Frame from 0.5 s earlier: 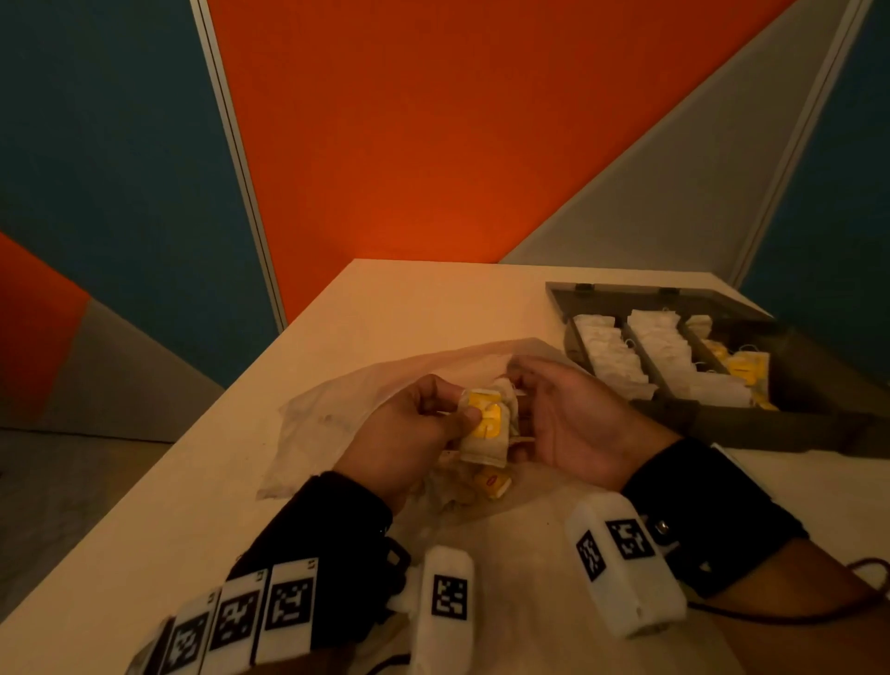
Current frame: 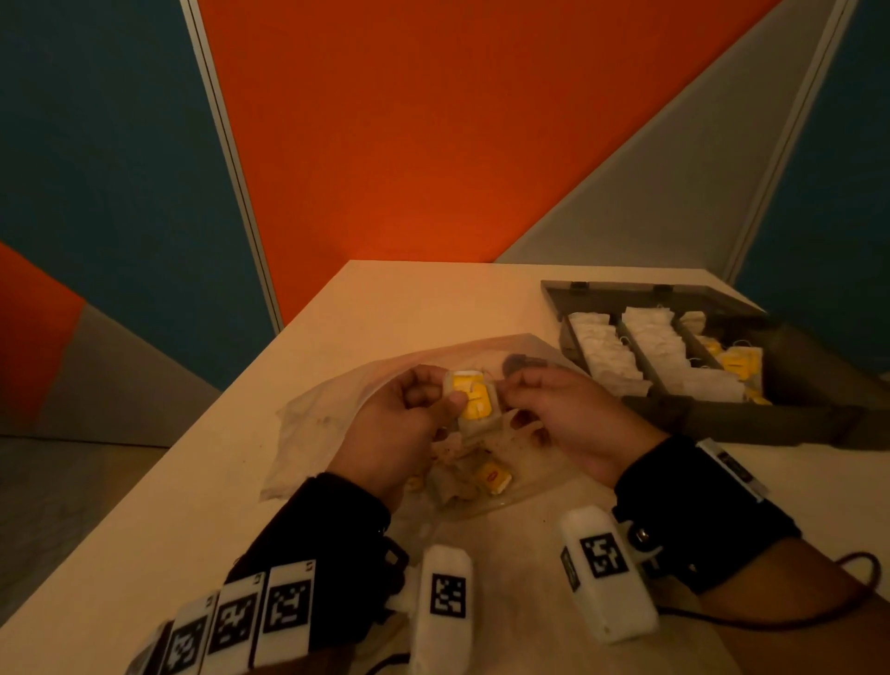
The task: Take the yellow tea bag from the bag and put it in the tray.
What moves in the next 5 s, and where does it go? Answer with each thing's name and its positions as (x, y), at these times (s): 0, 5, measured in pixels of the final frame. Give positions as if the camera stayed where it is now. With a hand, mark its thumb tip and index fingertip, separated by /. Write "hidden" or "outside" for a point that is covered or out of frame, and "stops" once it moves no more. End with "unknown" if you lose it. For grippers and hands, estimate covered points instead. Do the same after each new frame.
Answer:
left hand: (461, 396)/(454, 386) (408, 405)/(431, 412)
right hand: (495, 391)/(487, 397) (517, 456)/(521, 456)

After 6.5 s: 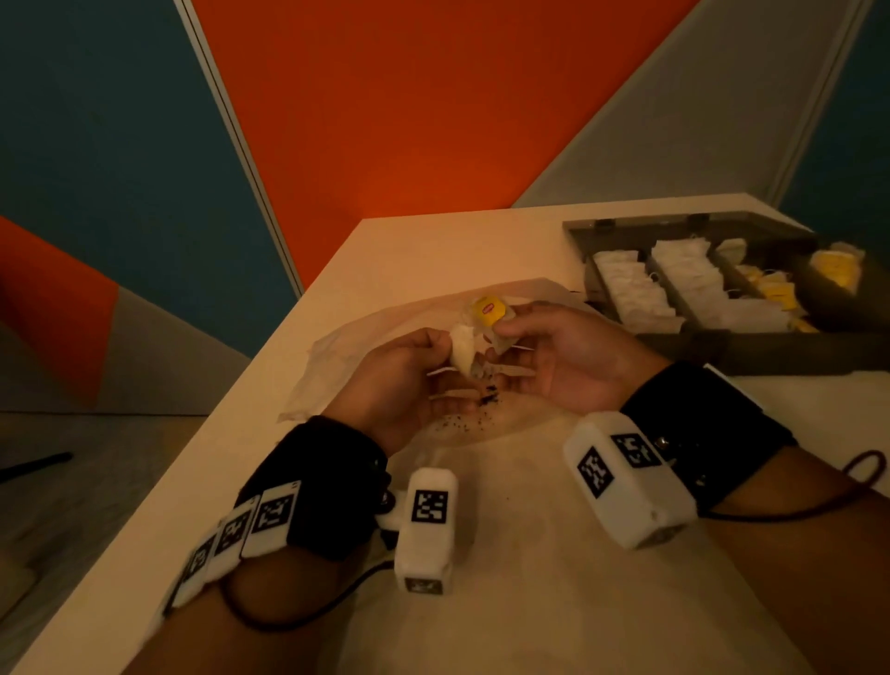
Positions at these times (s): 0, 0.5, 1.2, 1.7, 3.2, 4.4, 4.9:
yellow-tagged tea bag: (491, 317) (481, 329) (501, 320) (475, 343) (392, 319) (479, 380) (492, 367)
yellow-tagged tea bag: (463, 349) (466, 387) (465, 363) hidden hidden hidden hidden
left hand: (447, 344)/(469, 349) (470, 379)/(473, 363) (461, 357)/(460, 361) (452, 339)/(475, 341) (383, 296)/(393, 292) (464, 351)/(475, 365) (487, 378)/(484, 343)
right hand: (493, 328)/(482, 323) (478, 342)/(473, 334) (495, 334)/(500, 329) (469, 357)/(467, 350) (379, 404)/(376, 390) (478, 372)/(496, 340) (483, 353)/(493, 322)

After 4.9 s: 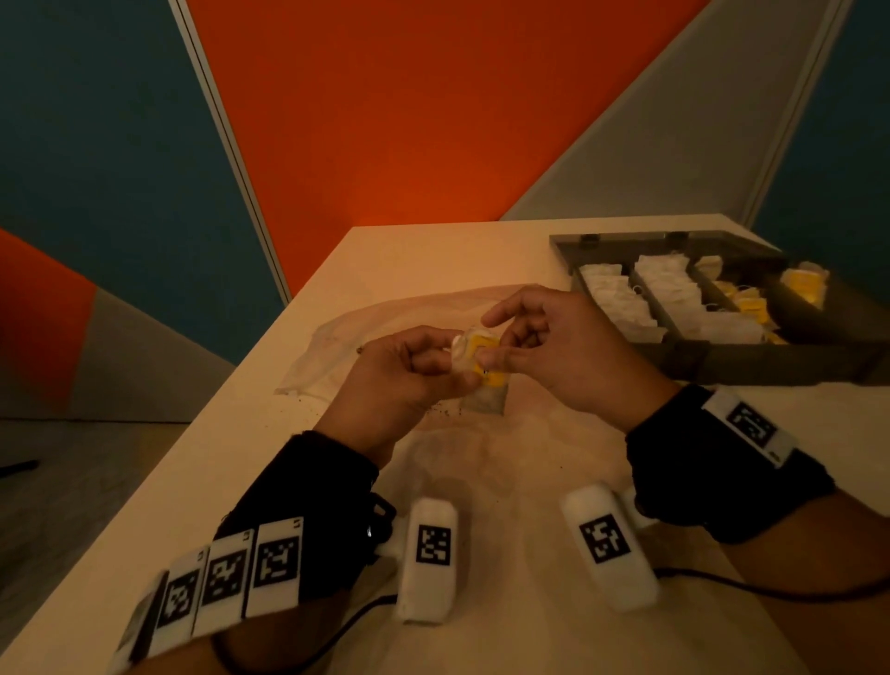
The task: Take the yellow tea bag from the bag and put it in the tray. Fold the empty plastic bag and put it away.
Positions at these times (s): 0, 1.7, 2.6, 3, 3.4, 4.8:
yellow-tagged tea bag: (484, 373) (821, 301) hidden hidden hidden hidden
translucent plastic bag: (494, 466) (494, 466) (452, 426) (572, 478) (635, 473) (617, 476)
left hand: (480, 383)/(476, 349) (460, 337)/(449, 304) (206, 268)/(211, 257) (416, 316)/(400, 318) (438, 296)/(437, 320) (384, 292)/(395, 314)
right hand: (476, 359)/(485, 329) (809, 229)/(804, 222) (617, 299)/(597, 309) (810, 334)/(789, 283) outside (649, 292)/(648, 303)

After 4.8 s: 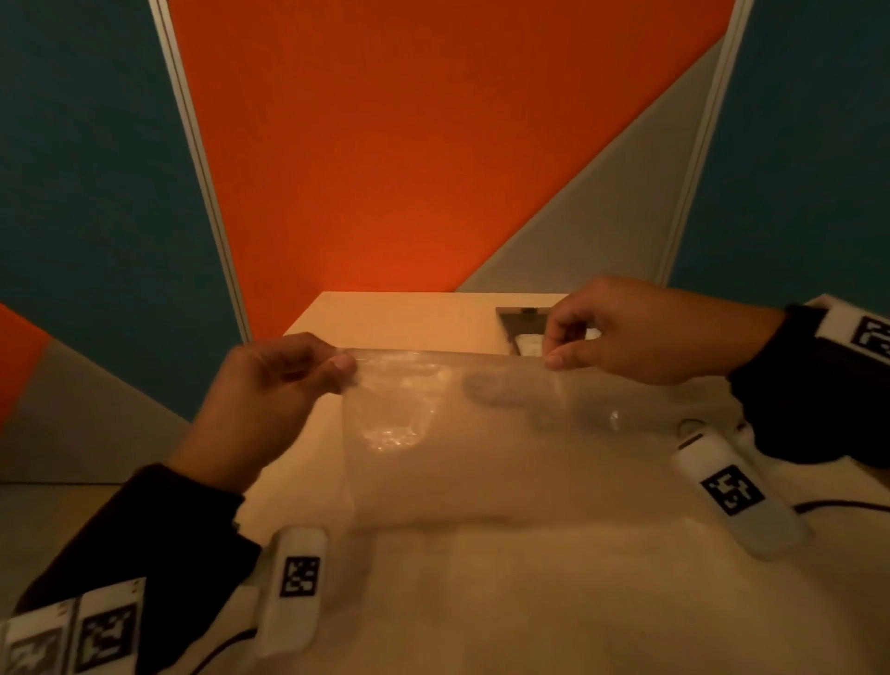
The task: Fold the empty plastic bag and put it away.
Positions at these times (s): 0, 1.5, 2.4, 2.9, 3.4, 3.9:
translucent plastic bag: (528, 501) (517, 322) (508, 308) (516, 271) (533, 232) (526, 245)
left hand: (353, 356)/(360, 372) (468, 238)/(462, 251) (477, 256)/(469, 246) (444, 190)/(422, 143) (515, 266)/(497, 223) (450, 267)/(471, 227)
right hand: (540, 361)/(540, 368) (536, 266)/(526, 256) (610, 209)/(561, 206) (537, 274)/(519, 251) (558, 238)/(568, 191) (575, 246)/(551, 215)

